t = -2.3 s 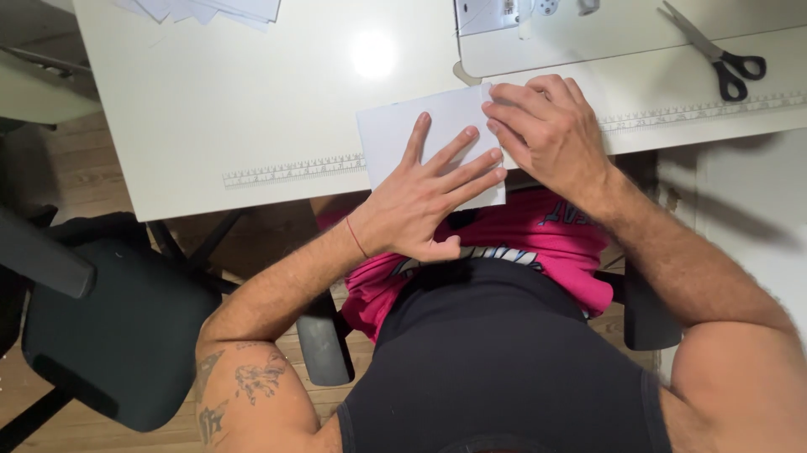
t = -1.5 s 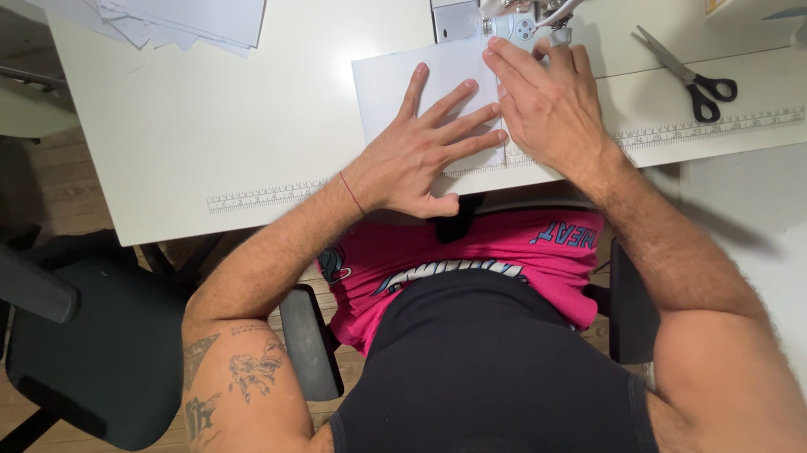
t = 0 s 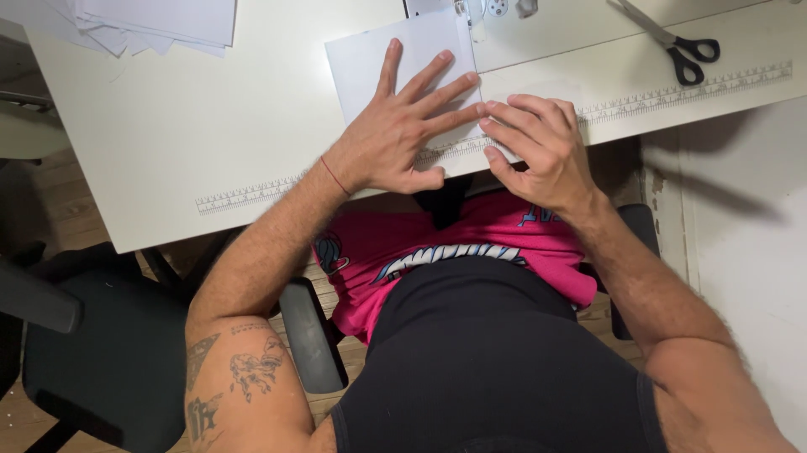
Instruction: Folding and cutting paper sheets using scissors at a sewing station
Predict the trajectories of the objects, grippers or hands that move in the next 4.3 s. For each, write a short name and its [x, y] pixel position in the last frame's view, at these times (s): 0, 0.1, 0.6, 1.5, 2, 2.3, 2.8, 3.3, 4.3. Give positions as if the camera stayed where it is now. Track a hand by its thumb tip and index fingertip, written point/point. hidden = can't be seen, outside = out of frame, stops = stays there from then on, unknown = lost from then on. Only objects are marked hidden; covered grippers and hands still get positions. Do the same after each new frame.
folded white paper sheet: [406, 82] [408, 82] [408, 92] [407, 84] [408, 78] [410, 78] [406, 76] [401, 60] [393, 27]
left hand: [452, 184]/[488, 104] [452, 187]/[487, 107] [453, 184]/[485, 114] [455, 180]/[486, 109] [454, 170]/[486, 108] [454, 168]/[485, 106] [453, 171]/[484, 106] [447, 149]/[479, 93] [432, 113]/[471, 59]
right hand: [487, 141]/[483, 123] [488, 146]/[482, 126] [492, 157]/[483, 133] [493, 153]/[484, 128] [692, 37]/outside [683, 38]/outside [537, 131]/[553, 86] [477, 142]/[476, 114] [473, 113]/[472, 79]

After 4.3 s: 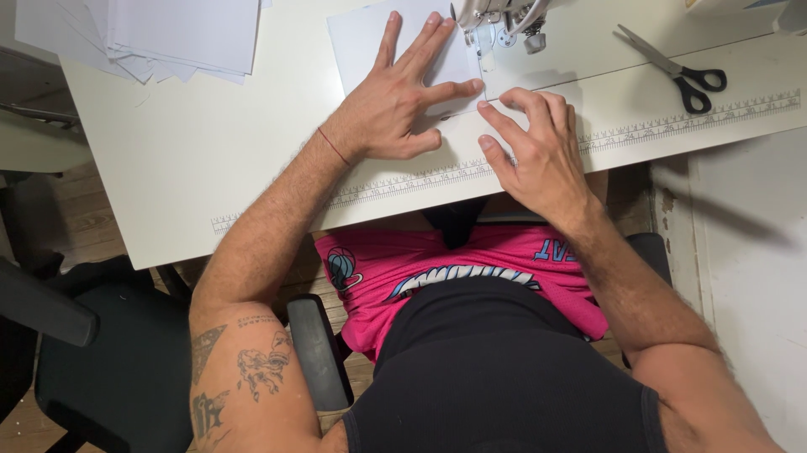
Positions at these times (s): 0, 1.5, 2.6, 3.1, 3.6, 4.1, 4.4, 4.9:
folded white paper sheet: [406, 55] [401, 21] [401, 10] [380, 11] [360, 11] [367, 95] [374, 123] [396, 132]
black-handled scissors: [675, 70] [675, 70] [675, 70] [687, 75] [688, 75] [680, 88] [689, 93] [691, 104]
left hand: [442, 137]/[481, 86] [427, 47]/[445, 14] [428, 36]/outside unknown
right hand: [483, 137]/[482, 104] [480, 86]/[473, 49] [657, 78]/[681, 53] [717, 96]/[716, 86] [705, 102]/[714, 91] [672, 119]/[691, 85] [703, 121]/[721, 89] [695, 136]/[716, 125]

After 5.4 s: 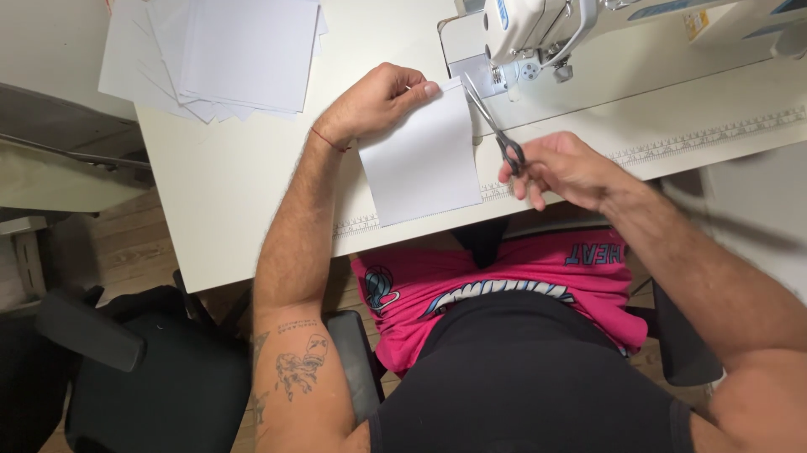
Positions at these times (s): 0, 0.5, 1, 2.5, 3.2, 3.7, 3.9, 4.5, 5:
folded white paper sheet: [420, 154] [416, 149] [434, 157] [434, 157] [439, 161] [435, 157] stops
black-handled scissors: [498, 132] [471, 107] [502, 130] [418, 226] [406, 207] stops
left hand: [440, 87]/[402, 109] [436, 83]/[396, 105] [402, 51]/[420, 75] [355, 201]/[346, 199] [368, 205]/[355, 206] [365, 206]/[354, 207] [365, 206]/[354, 209] [364, 210]/[352, 215] [364, 210]/[350, 219]
right hand: [513, 159]/[506, 180] [482, 128]/[477, 152] [515, 154]/[513, 162] [443, 241]/[447, 258] [433, 223]/[435, 234] [429, 216]/[439, 223] [426, 216]/[436, 221] [433, 218]/[444, 223] [442, 216]/[453, 217]

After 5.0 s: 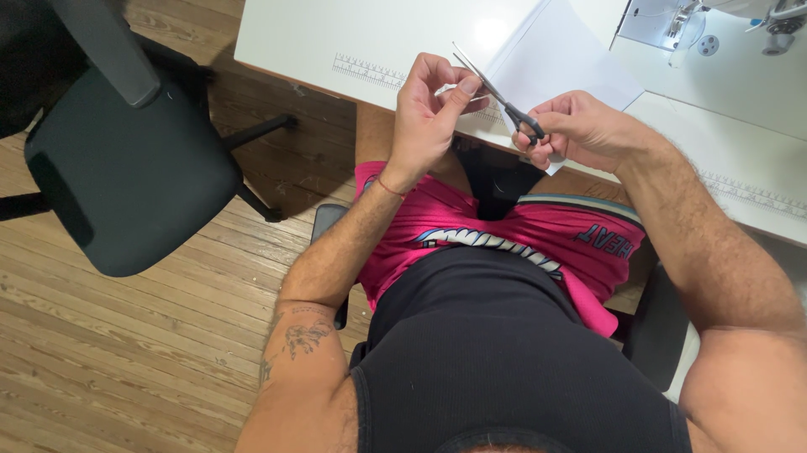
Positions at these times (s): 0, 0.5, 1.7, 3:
folded white paper sheet: [564, 77] [565, 76] [519, 77] [492, 58]
black-handled scissors: [506, 106] [509, 104] [777, 143] [777, 143]
left hand: [473, 81]/[452, 83] [446, 72]/[436, 72] [491, 3]/outside outside
right hand: [531, 141]/[544, 147] [526, 135]/[546, 148] [698, 161]/[722, 126] [547, 14]/[535, 12]

